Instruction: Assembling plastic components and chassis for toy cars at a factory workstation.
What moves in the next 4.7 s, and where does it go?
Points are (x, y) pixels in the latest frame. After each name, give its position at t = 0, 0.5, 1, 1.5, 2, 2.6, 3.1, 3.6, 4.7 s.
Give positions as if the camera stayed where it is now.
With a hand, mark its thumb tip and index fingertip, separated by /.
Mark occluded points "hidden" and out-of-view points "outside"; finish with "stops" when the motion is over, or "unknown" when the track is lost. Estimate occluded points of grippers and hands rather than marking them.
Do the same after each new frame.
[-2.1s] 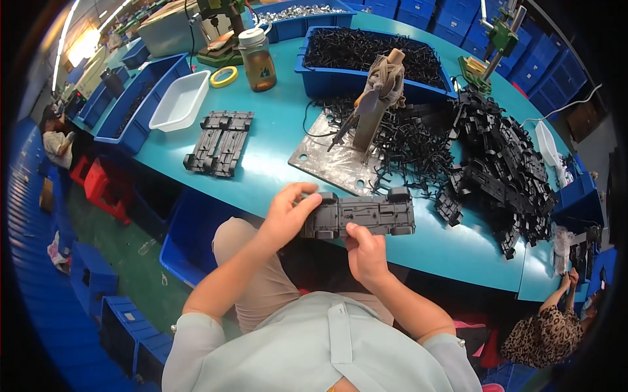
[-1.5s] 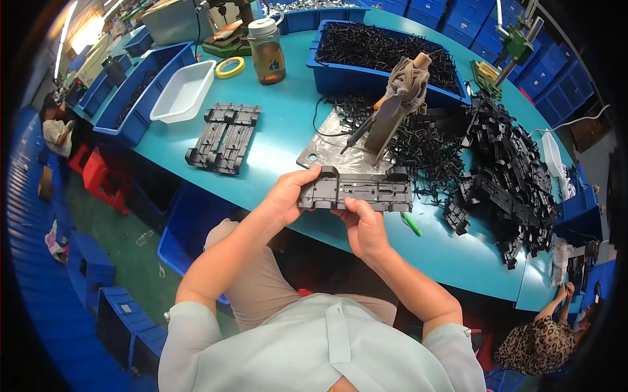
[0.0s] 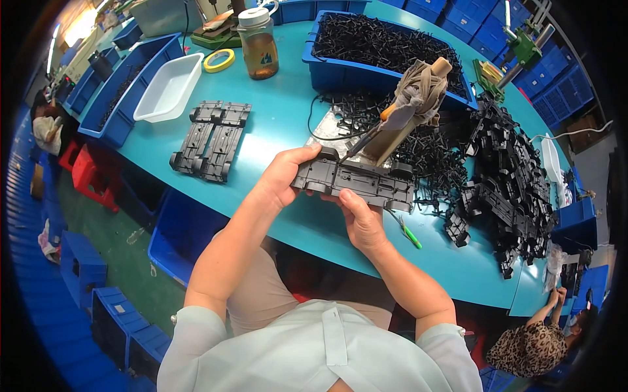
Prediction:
black plastic toy car chassis: (353, 180) (354, 180) (354, 180) (354, 181) (355, 180) (353, 180) (353, 180) (352, 180) (358, 196)
left hand: (316, 145)/(326, 155) (317, 144)/(327, 154) (318, 142)/(327, 154) (317, 143)/(328, 155) (317, 144)/(329, 155) (317, 145)/(328, 157) (318, 143)/(327, 155) (317, 142)/(326, 153) (320, 163)/(331, 171)
right hand: (345, 191)/(336, 175) (345, 189)/(336, 174) (344, 191)/(339, 174) (343, 193)/(337, 176) (344, 194)/(339, 176) (344, 194)/(336, 176) (345, 193)/(336, 176) (344, 190)/(342, 175) (351, 206)/(345, 191)

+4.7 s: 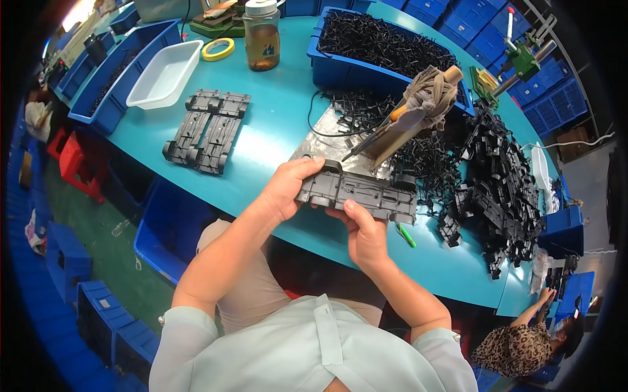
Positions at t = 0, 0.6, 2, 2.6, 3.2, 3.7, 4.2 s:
black plastic toy car chassis: (356, 192) (353, 212) (250, 216) (257, 223) (259, 224) (324, 230) (343, 219)
left hand: (319, 158)/(329, 167) (311, 240)/(309, 194) (253, 261)/(295, 204) (260, 263)/(288, 204) (261, 260)/(293, 207) (292, 256)/(276, 200) (294, 200)/(305, 186)
right hand: (349, 203)/(343, 187) (326, 249)/(333, 230) (294, 256)/(292, 256) (292, 257)/(292, 260) (289, 259)/(290, 262) (301, 249)/(299, 248) (327, 237)/(325, 218)

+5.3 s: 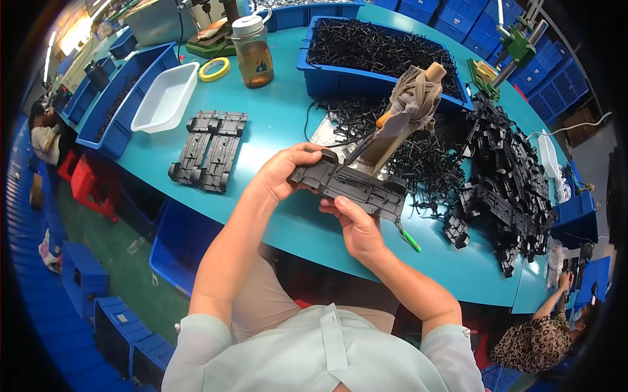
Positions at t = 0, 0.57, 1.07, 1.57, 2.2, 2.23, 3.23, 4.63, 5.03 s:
left hand: (318, 154)/(325, 152) (318, 147)/(327, 145) (319, 143)/(327, 144) (319, 142)/(327, 144) stops
right hand: (340, 199)/(329, 191) (337, 197)/(334, 182) (337, 195)/(332, 182) (337, 194)/(334, 181) (338, 195)/(333, 178) (338, 195)/(333, 178) (336, 194)/(333, 178) (357, 190)/(330, 182) (353, 191)/(330, 182)

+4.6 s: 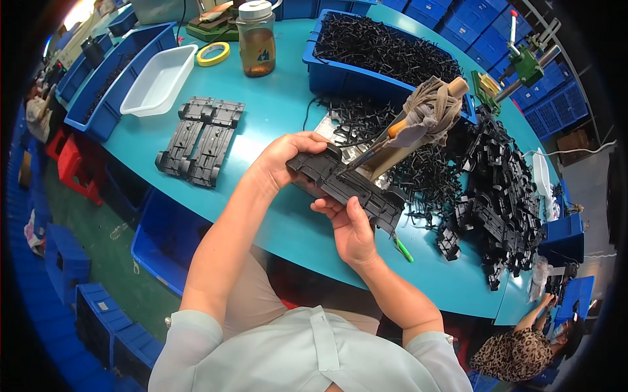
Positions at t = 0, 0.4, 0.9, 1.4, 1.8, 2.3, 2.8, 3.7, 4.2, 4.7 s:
black plastic toy car chassis: (346, 185) (346, 185) (347, 186) (346, 185) (346, 185) (344, 187) (330, 225) (295, 297) (290, 298) (279, 298)
left hand: (322, 142)/(329, 143) (324, 141)/(331, 144) (324, 143)/(331, 145) (324, 141)/(332, 145) (325, 140)/(329, 143) (320, 145)/(324, 149) (287, 189)/(290, 185) (284, 265)/(283, 224) (283, 258)/(288, 228) (277, 239)/(301, 248)
right hand: (357, 197)/(328, 185) (352, 197)/(327, 185) (348, 201)/(328, 186) (342, 202)/(330, 185) (344, 202)/(330, 185) (348, 198)/(327, 186) (320, 246)/(309, 228) (327, 271)/(321, 252) (310, 274)/(312, 256) (320, 281)/(310, 274)

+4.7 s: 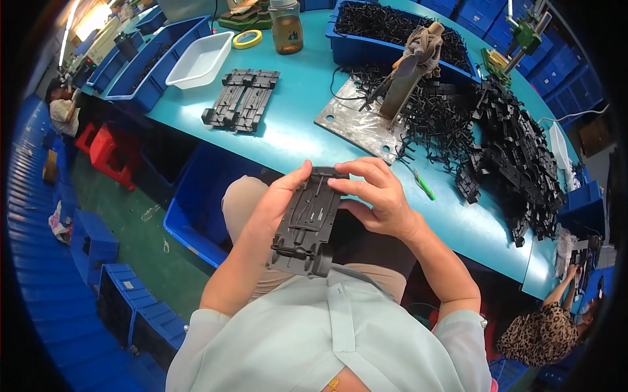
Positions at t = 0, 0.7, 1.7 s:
black plastic toy car chassis: (308, 218) (298, 161) (327, 144)
left hand: (309, 163)/(330, 173) (314, 176)/(340, 198) (326, 165)/(330, 168)
right hand: (347, 199)/(337, 182) (341, 171)/(338, 161) (357, 154)/(350, 161)

